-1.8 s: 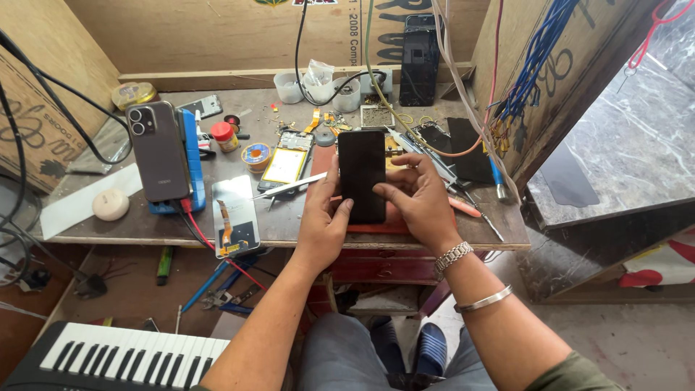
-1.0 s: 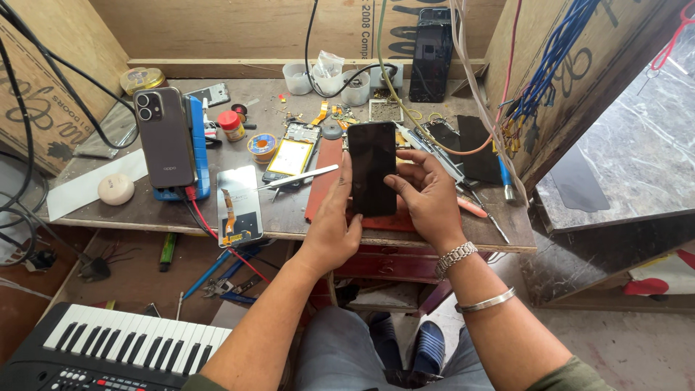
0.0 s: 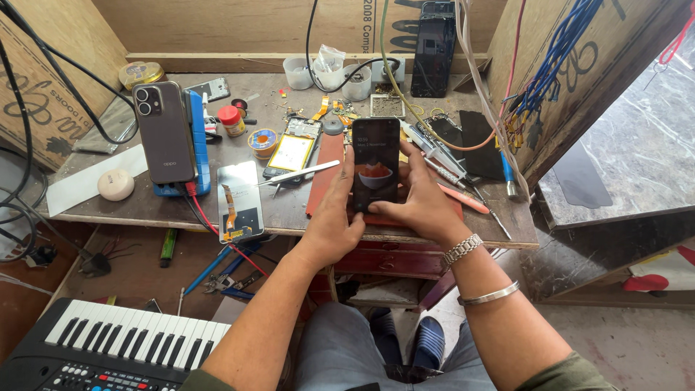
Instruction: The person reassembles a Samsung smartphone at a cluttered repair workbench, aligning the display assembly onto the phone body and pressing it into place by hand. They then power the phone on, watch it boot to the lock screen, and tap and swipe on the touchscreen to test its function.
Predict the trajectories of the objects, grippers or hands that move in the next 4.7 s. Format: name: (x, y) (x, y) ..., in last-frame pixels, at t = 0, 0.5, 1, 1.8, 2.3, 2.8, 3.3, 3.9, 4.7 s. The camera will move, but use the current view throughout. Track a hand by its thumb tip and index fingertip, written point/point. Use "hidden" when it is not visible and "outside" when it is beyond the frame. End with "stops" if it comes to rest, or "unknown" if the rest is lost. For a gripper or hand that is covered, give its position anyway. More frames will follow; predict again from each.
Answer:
right hand: (373, 208)/(393, 143) (408, 160)/(395, 154) (427, 150)/(415, 157) (381, 173)/(397, 127) (396, 177)/(405, 165) (430, 158)/(408, 162) (394, 180)/(401, 161) (391, 184)/(405, 159) (392, 181)/(408, 156)

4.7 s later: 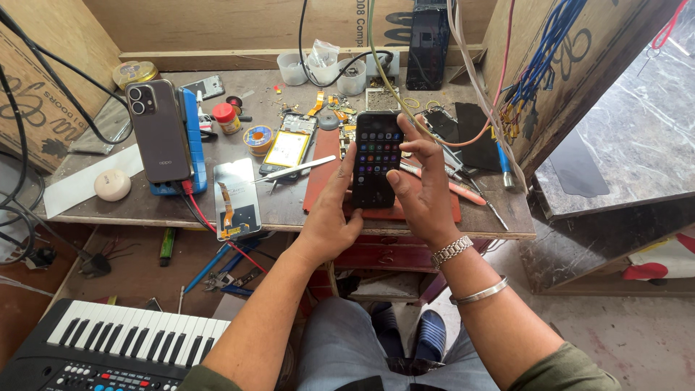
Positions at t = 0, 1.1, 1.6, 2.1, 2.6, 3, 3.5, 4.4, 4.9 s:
right hand: (388, 173)/(403, 149) (402, 169)/(415, 153) (391, 167)/(405, 132) (370, 193)/(398, 128) (372, 194)/(398, 128) (384, 186)/(398, 125) (391, 171)/(399, 129) (554, 215)/(523, 221) (607, 360)/(613, 340)

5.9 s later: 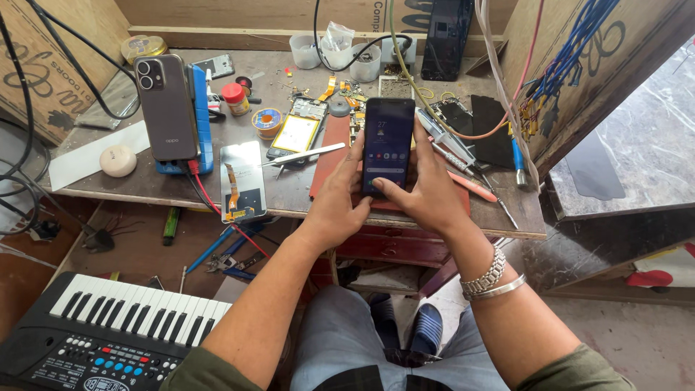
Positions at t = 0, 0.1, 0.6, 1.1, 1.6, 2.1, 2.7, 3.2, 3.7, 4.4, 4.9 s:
right hand: (378, 184)/(417, 112) (373, 184)/(419, 110) (391, 170)/(416, 115) (398, 169)/(416, 114) (401, 170)/(416, 116) (400, 166)/(413, 120) (391, 178)/(412, 119) (393, 176)/(415, 118) (394, 176)/(416, 119) (398, 165)/(416, 123) (402, 161)/(415, 122)

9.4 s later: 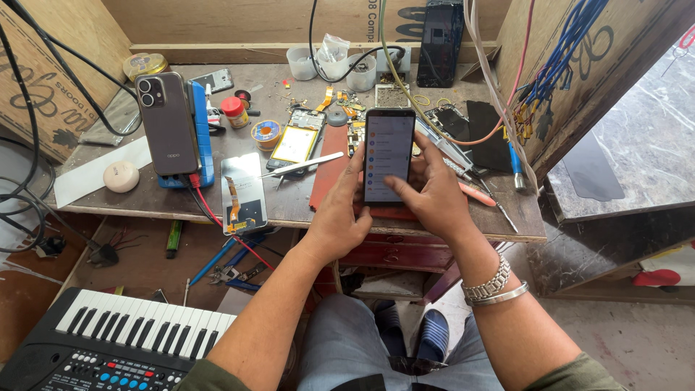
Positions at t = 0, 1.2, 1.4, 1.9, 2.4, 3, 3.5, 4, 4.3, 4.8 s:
right hand: (390, 180)/(411, 131) (392, 183)/(412, 126) (392, 188)/(411, 126) (392, 189)/(411, 126) (390, 193)/(409, 124) (391, 194)/(410, 124) (394, 186)/(412, 126) stops

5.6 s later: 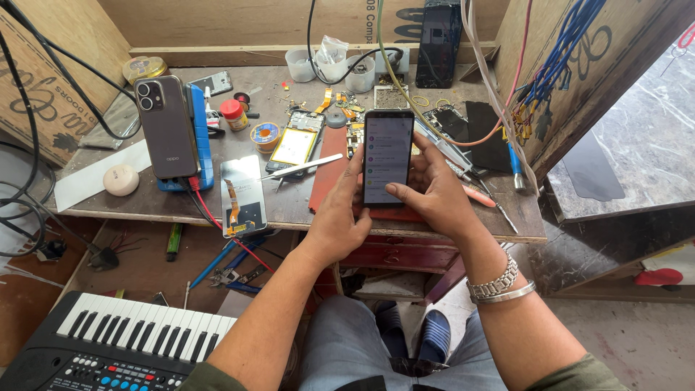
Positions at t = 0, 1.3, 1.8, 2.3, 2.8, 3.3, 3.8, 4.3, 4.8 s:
right hand: (390, 188)/(410, 132) (396, 204)/(409, 127) (397, 203)/(408, 128) (400, 191)/(411, 130) (406, 175)/(408, 138) (383, 190)/(407, 139) (392, 183)/(407, 141) (393, 180)/(419, 130) (379, 193)/(390, 149)

